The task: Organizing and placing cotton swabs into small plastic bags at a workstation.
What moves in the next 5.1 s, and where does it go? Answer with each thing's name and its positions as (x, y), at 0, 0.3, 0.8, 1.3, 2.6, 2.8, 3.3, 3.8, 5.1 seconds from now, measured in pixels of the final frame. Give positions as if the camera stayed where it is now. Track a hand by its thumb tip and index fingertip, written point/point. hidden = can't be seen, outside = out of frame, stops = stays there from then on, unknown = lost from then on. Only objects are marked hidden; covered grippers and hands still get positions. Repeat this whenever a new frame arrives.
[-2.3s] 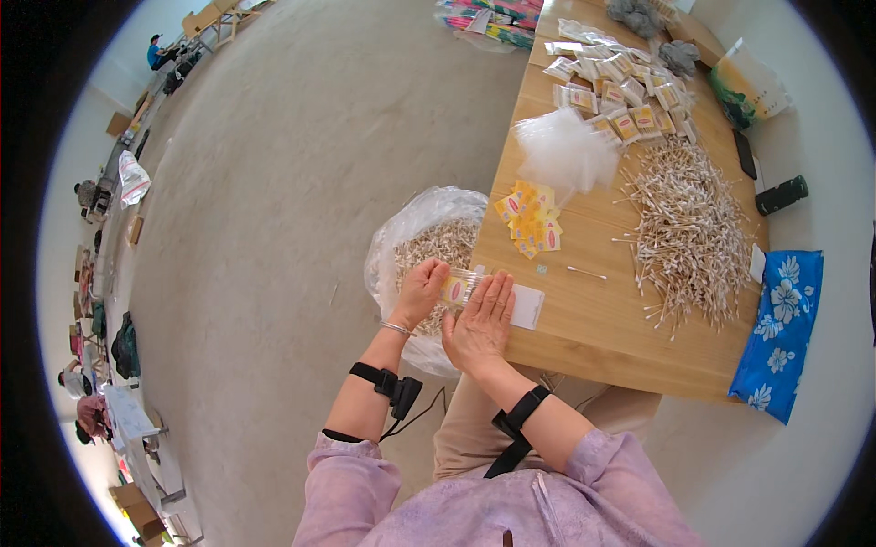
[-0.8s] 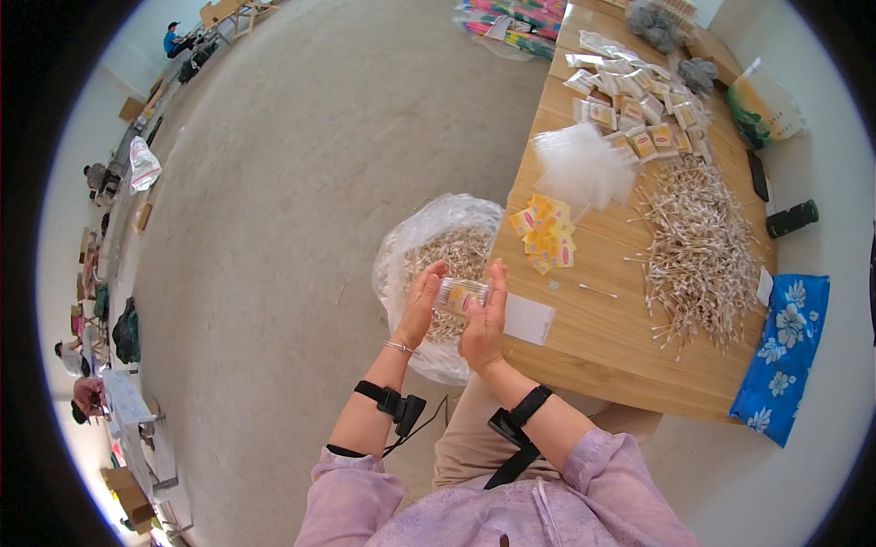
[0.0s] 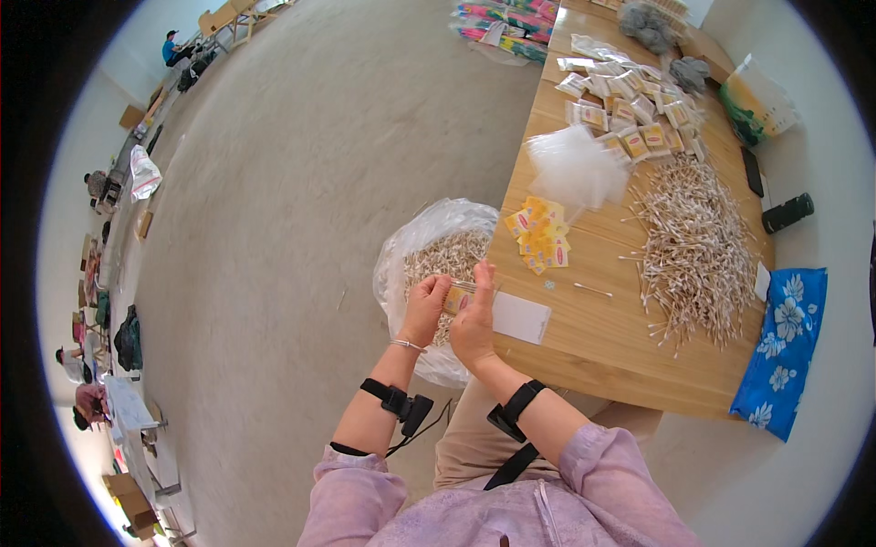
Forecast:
bunch of cotton swabs: hidden hidden hidden hidden (604, 274) (600, 279) (600, 279) (598, 289) (611, 300)
left hand: (446, 276)/(456, 283) (444, 278)/(454, 278) (439, 276)/(442, 278) (566, 319)/(573, 304) (589, 342)/(592, 335) (594, 339)/(596, 332) (594, 339)/(596, 334) (595, 344)/(599, 339) (607, 302)/(612, 288)
right hand: (470, 301)/(480, 265) (470, 301)/(478, 265) (546, 292)/(553, 261) (602, 317)/(608, 307) (634, 244)/(637, 222) (653, 268)/(657, 244) (643, 290)/(649, 275) (597, 305)/(601, 291) (626, 314)/(630, 312)

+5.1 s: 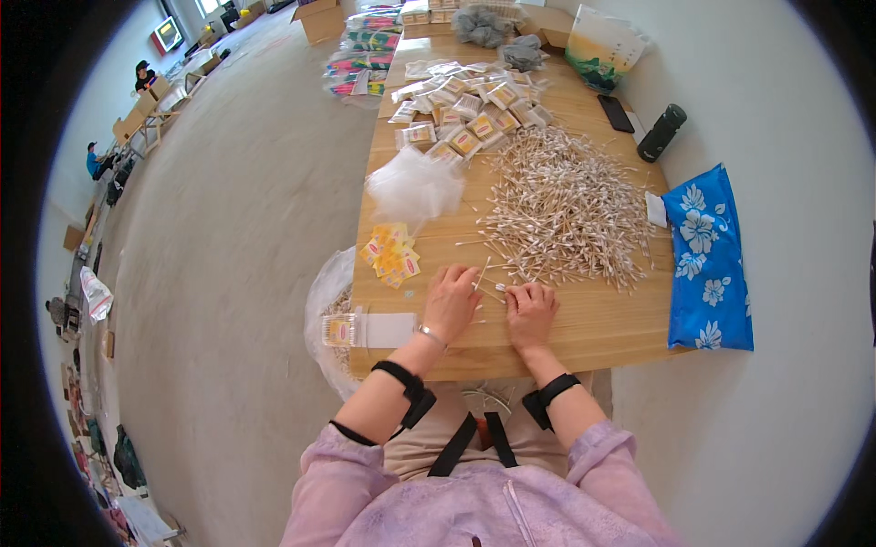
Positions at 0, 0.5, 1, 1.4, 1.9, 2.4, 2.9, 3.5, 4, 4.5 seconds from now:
bunch of cotton swabs: (479, 289) (465, 306) (460, 317) (472, 310) (471, 314) (470, 313) (473, 313) (456, 324) (465, 313) (451, 310)
left hand: (478, 291)/(478, 278) (456, 309)/(457, 306) (467, 322)/(462, 301) (466, 324)/(464, 304) (466, 322)/(466, 313) (468, 323)/(463, 297) (467, 326)/(460, 293) (439, 312)/(441, 290) (453, 316)/(452, 293) (458, 321)/(447, 290)
right hand: (508, 296)/(511, 293) (507, 296)/(511, 293) (468, 305)/(468, 295) (515, 301)/(525, 289) (509, 297)/(512, 289) (485, 305)/(483, 301) (494, 299)/(498, 279) (452, 363)/(469, 313) (496, 292)/(496, 274) (462, 297)/(464, 292)

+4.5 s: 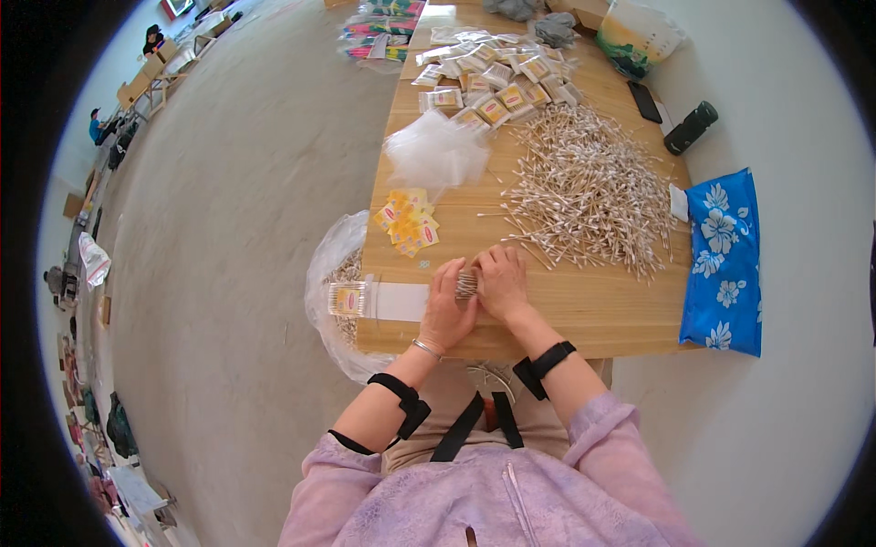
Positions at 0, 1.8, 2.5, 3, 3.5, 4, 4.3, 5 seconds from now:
bunch of cotton swabs: (467, 283) (472, 289) (484, 289) (473, 287) (465, 290) (467, 290) stops
left hand: (473, 296)/(465, 262) (446, 281)/(446, 257) (474, 296)/(472, 265) (470, 291)/(458, 260) (441, 269)/(443, 250) (431, 266)/(437, 247) (433, 265)/(439, 246) (441, 262)/(448, 244)
right hand: (479, 271)/(481, 266) (483, 307)/(487, 299) (513, 282)/(528, 258) (490, 272)/(490, 268) (456, 323)/(477, 271) (456, 330)/(476, 277) (457, 318)/(475, 266) (491, 263)/(497, 239)

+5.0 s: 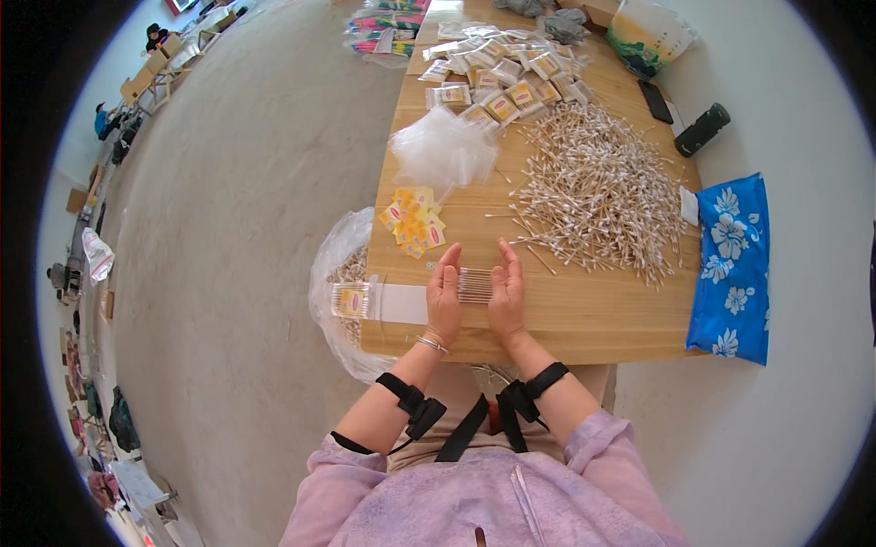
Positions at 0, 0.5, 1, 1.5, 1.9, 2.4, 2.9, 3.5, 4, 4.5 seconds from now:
left hand: (447, 263)/(454, 245) (439, 263)/(447, 245) (482, 300)/(480, 268) (443, 264)/(447, 245) (437, 263)/(449, 245) unknown
right hand: (498, 265)/(504, 241) (482, 291)/(481, 262) (525, 258)/(523, 253) (498, 270)/(497, 255) (498, 277)/(506, 249) (494, 269)/(502, 241) (460, 326)/(487, 271) (458, 338)/(485, 269) (463, 333)/(485, 269) (467, 329)/(485, 269)

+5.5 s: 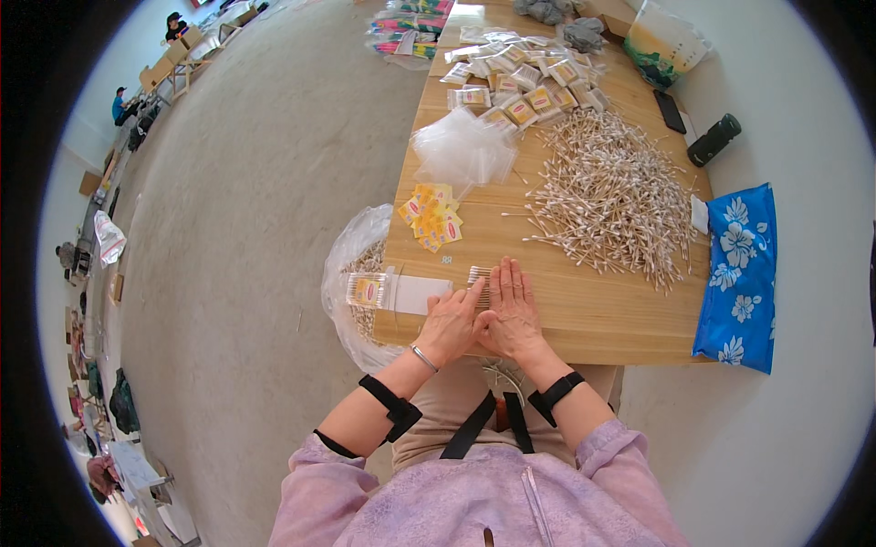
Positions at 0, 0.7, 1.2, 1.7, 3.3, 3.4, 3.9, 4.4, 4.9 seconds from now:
bunch of cotton swabs: (482, 284) (481, 285) (483, 285) (477, 289) (416, 292) stops
left hand: (491, 315)/(480, 279) (485, 310)/(478, 277) (477, 307)/(475, 271) (476, 267)/(477, 257) (397, 268)/(407, 253) (397, 271)/(407, 255) (395, 270)/(406, 254) (392, 272)/(407, 258) (377, 276)/(372, 256)
right hand: (479, 321)/(499, 268) (476, 320)/(498, 268) (473, 320)/(498, 268) (459, 326)/(496, 269) (410, 319)/(431, 277) (410, 319)/(432, 275) unknown

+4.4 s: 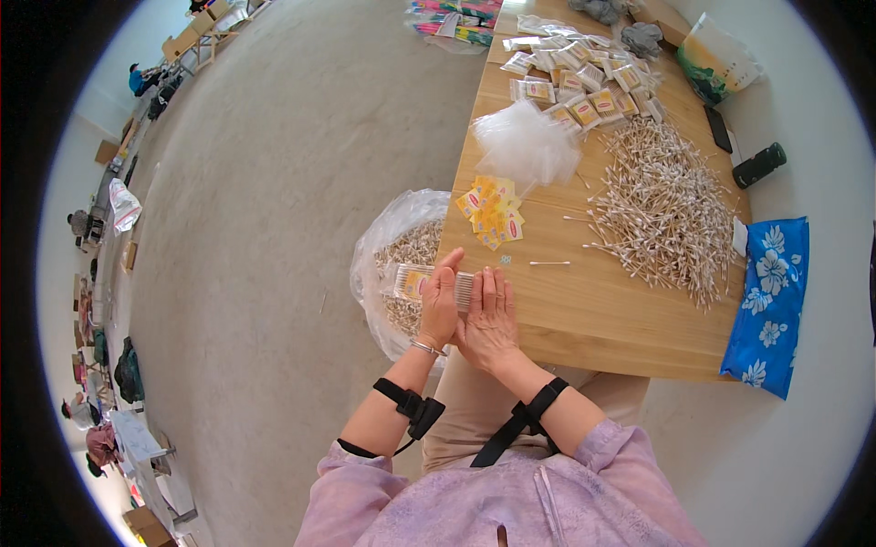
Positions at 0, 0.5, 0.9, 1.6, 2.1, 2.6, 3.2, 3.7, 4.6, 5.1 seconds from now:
small clear plastic bag with yellow label: (413, 283) (428, 284) (431, 285) (427, 284) (424, 283) stops
bunch of cotton swabs: (465, 290) (462, 290) (457, 288) (447, 286) (424, 283) stops
bunch of cotton swabs: hidden hidden hidden hidden hidden hidden (565, 251) (566, 251) (565, 277) (561, 277)
left hand: (447, 266)/(460, 252) (429, 268)/(423, 246) (415, 261)/(428, 257) (401, 256)/(424, 252) (392, 258)/(423, 249) (401, 261)/(392, 246) (544, 292)/(551, 284) (563, 230)/(570, 217) (552, 286)/(556, 280) (555, 296)/(563, 287)

